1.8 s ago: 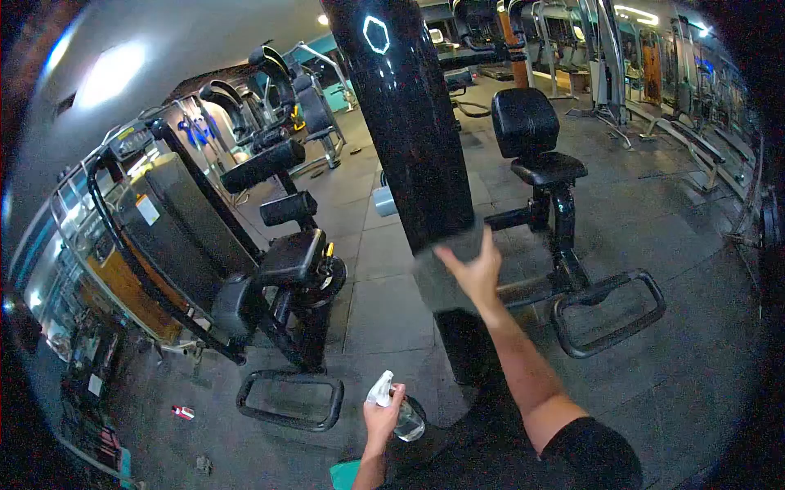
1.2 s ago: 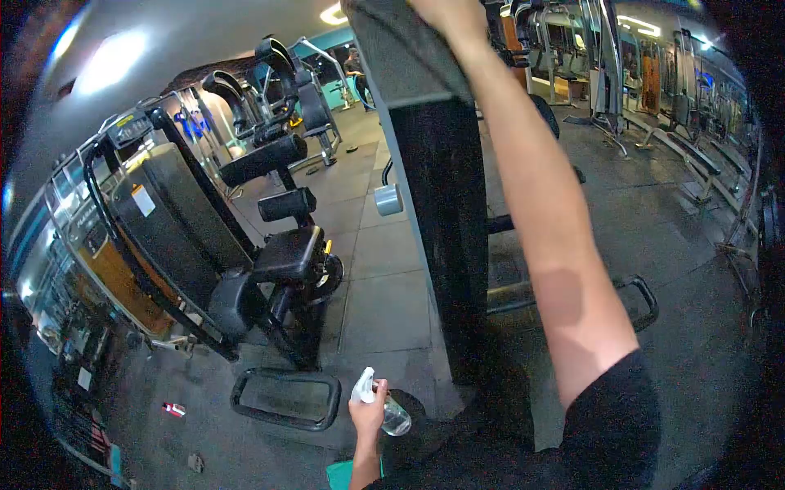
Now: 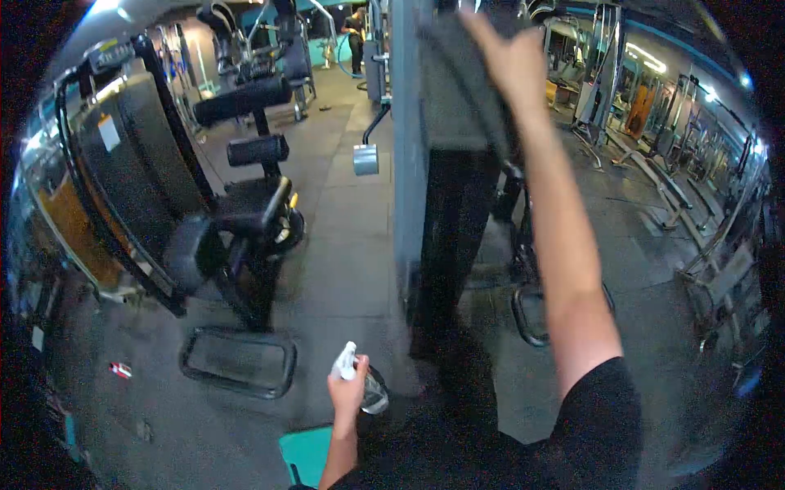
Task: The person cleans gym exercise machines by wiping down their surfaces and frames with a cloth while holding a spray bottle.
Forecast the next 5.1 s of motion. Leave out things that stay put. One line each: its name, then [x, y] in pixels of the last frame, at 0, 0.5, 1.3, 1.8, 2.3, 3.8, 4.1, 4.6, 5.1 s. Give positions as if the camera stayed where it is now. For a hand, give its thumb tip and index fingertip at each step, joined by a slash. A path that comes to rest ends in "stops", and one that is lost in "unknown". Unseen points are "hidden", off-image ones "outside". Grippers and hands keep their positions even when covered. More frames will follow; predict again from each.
clear spray bottle with white trigger: [363, 381] [373, 365] [375, 360] [386, 351] [371, 354] [373, 346] [373, 342] [385, 336] [391, 348]
gray cleaning cloth: [464, 83] [475, 111] [426, 304] [431, 292] [437, 276] [436, 318] [429, 326] [439, 324] [449, 321]
left hand: [365, 360]/[354, 349] [378, 348]/[374, 346] [382, 345]/[378, 344] [394, 340]/[387, 336] [379, 340]/[375, 341] [379, 332]/[376, 335] [379, 331]/[376, 335] [393, 324]/[388, 325] [395, 330]/[390, 330]
right hand: [459, 21]/[521, 34] [378, 60]/[414, 31] [407, 325]/[412, 312] [367, 172]/[385, 137] [398, 295]/[418, 287] [426, 342]/[430, 334] [413, 349]/[415, 344] [564, 183]/[583, 171] [462, 301]/[457, 296]

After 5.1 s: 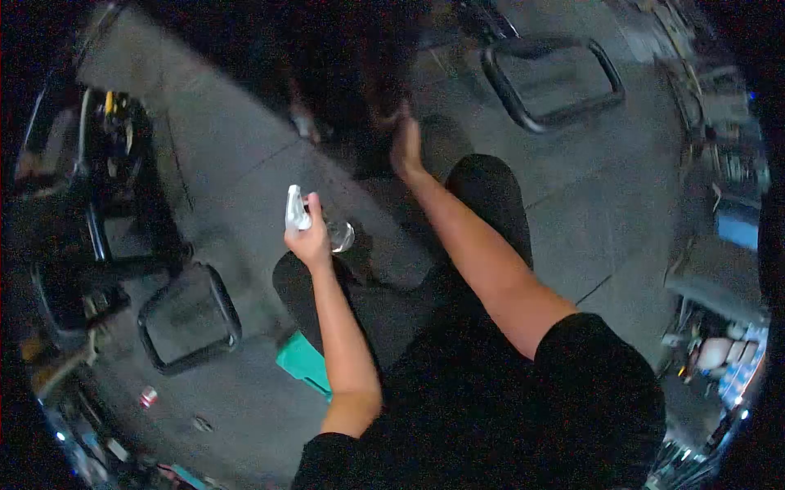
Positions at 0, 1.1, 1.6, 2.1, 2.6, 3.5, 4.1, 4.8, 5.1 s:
clear spray bottle with white trigger: [319, 224] [246, 201] [217, 196] [187, 217] [216, 179] [193, 199] [219, 197] stops
gray cleaning cloth: [386, 141] [371, 98] [352, 120] [343, 138] [349, 128] outside [315, 29] hidden outside
left hand: [311, 197]/[305, 196] [223, 104]/[148, 130] [155, 110]/[122, 171] [129, 159]/[107, 184] [184, 110]/[153, 156] [185, 132]/[148, 147] [218, 135]/[178, 153] [218, 143]/[201, 169] [219, 155]/[199, 165]
right hand: [395, 105]/[383, 97] [365, 143]/[369, 102] [364, 123]/[362, 136] [343, 129]/[346, 134] [358, 118]/[355, 133] outside [284, 60]/outside unknown

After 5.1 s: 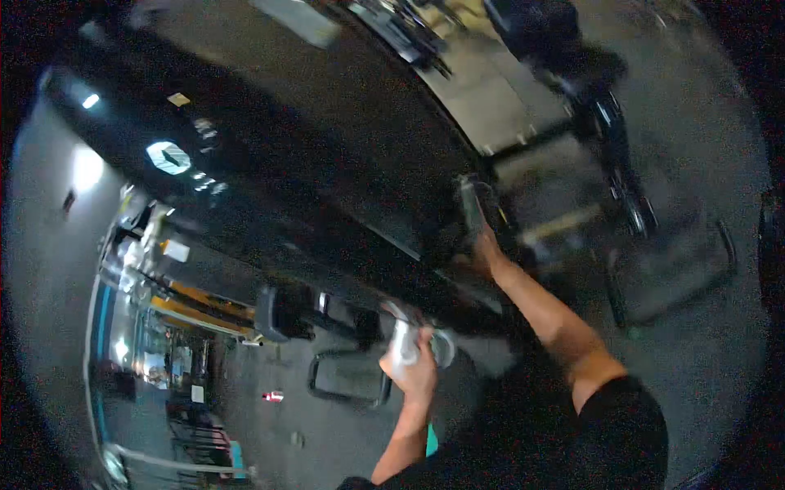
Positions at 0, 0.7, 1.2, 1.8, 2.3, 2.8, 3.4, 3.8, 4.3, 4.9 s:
clear spray bottle with white trigger: [420, 345] [424, 347] [434, 346] [430, 348] [418, 351] [398, 365] [417, 358] [422, 353] [388, 362] [439, 348]
gray cleaning cloth: [466, 220] [522, 294] [453, 290] [518, 311] [519, 307] [515, 308] [514, 309] [511, 308] [504, 320] [531, 318]
left hand: [427, 330]/[418, 328] [418, 328]/[401, 325] [442, 320]/[421, 317] [437, 323]/[412, 318] [392, 348]/[388, 329] [356, 384]/[357, 344] [404, 342]/[373, 334] [411, 341]/[394, 325] [352, 373]/[350, 343] [431, 329]/[405, 328]
right hand: [447, 238]/[460, 192] [524, 280]/[515, 287] [447, 316]/[458, 265] [521, 303]/[516, 306] [522, 301]/[517, 304] [515, 304]/[515, 308] [510, 312]/[510, 301] [502, 317]/[518, 307] [505, 315]/[505, 318] [540, 307]/[537, 308]

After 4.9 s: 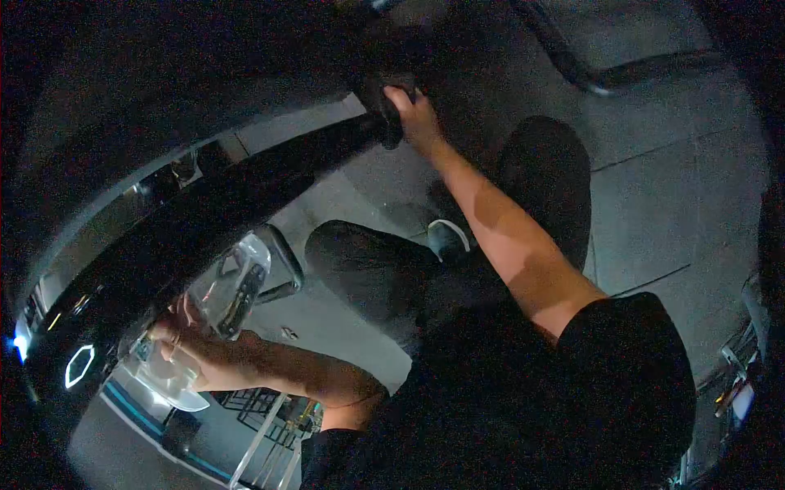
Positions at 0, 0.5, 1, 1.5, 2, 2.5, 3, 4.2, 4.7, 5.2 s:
clear spray bottle with white trigger: [215, 312] [204, 311] [211, 319] [215, 313] [208, 310] [205, 311] [205, 329] outside hidden hidden
gray cleaning cloth: [390, 108] [382, 95] [366, 137] hidden hidden [223, 132] hidden hidden hidden hidden
left hand: [165, 332]/[163, 325] [168, 312]/[163, 311] [189, 302]/[190, 299] [189, 287]/[154, 294] [184, 291]/[150, 297] [183, 294]/[150, 298] [192, 320]/[159, 296] outside unknown
right hand: [395, 88]/[395, 89] [385, 87]/[391, 90] [364, 117]/[354, 108] unknown

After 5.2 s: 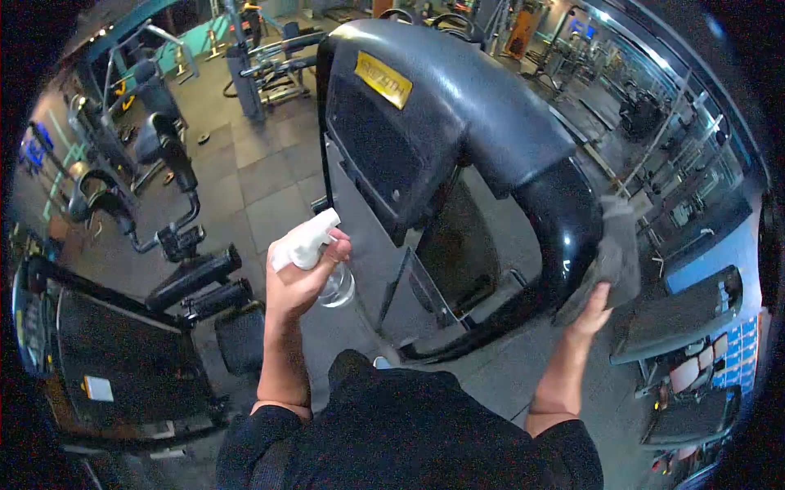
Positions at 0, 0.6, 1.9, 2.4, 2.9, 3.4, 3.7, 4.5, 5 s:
clear spray bottle with white trigger: [323, 262] [293, 185] [333, 191] [302, 187] [282, 199] [272, 198] stops
gray cleaning cloth: [610, 260] [494, 61] [549, 128] [420, 171] [365, 131] [365, 137] [353, 135] [380, 208] [340, 151]
left hand: [347, 244]/[342, 240] [319, 176]/[320, 168] [365, 189]/[366, 177] [322, 194]/[324, 183] [298, 200]/[301, 193] [283, 203]/[289, 196] stops
right hand: [599, 282]/[605, 256] [468, 40]/[490, 63] [550, 124]/[569, 120] [387, 208]/[406, 132] [342, 155]/[347, 96] [345, 140]/[370, 105] [329, 147]/[350, 102] [342, 201]/[385, 179] [324, 155]/[338, 131]

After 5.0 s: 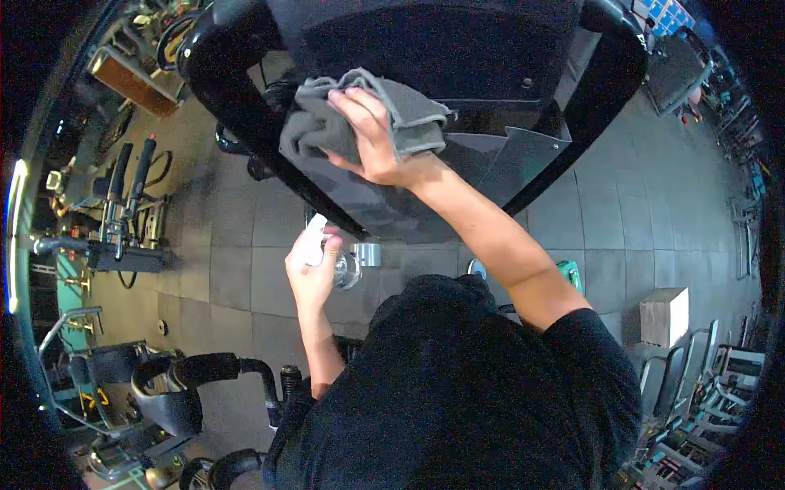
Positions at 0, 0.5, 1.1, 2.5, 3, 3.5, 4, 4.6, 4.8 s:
clear spray bottle with white trigger: [331, 255] [325, 259] [315, 266] [330, 258] [355, 280] [310, 241] [283, 221] [265, 218] [270, 217]
gray cleaning cloth: [362, 122] [403, 77] outside [229, 22] outside outside [218, 7] outside [246, 1]
left hand: [337, 238]/[330, 229] [332, 239]/[327, 232] [323, 245]/[318, 240] [337, 237]/[330, 230] [361, 256]/[351, 250] [323, 224]/[317, 215] [291, 205]/[289, 197] [269, 202]/[268, 196] [276, 200]/[274, 195]
right hand: [338, 150]/[344, 103] [336, 114]/[370, 37] outside [221, 51]/[202, 6] outside [243, 47]/outside [198, 44]/outside [180, 20]/outside [192, 44]/outside

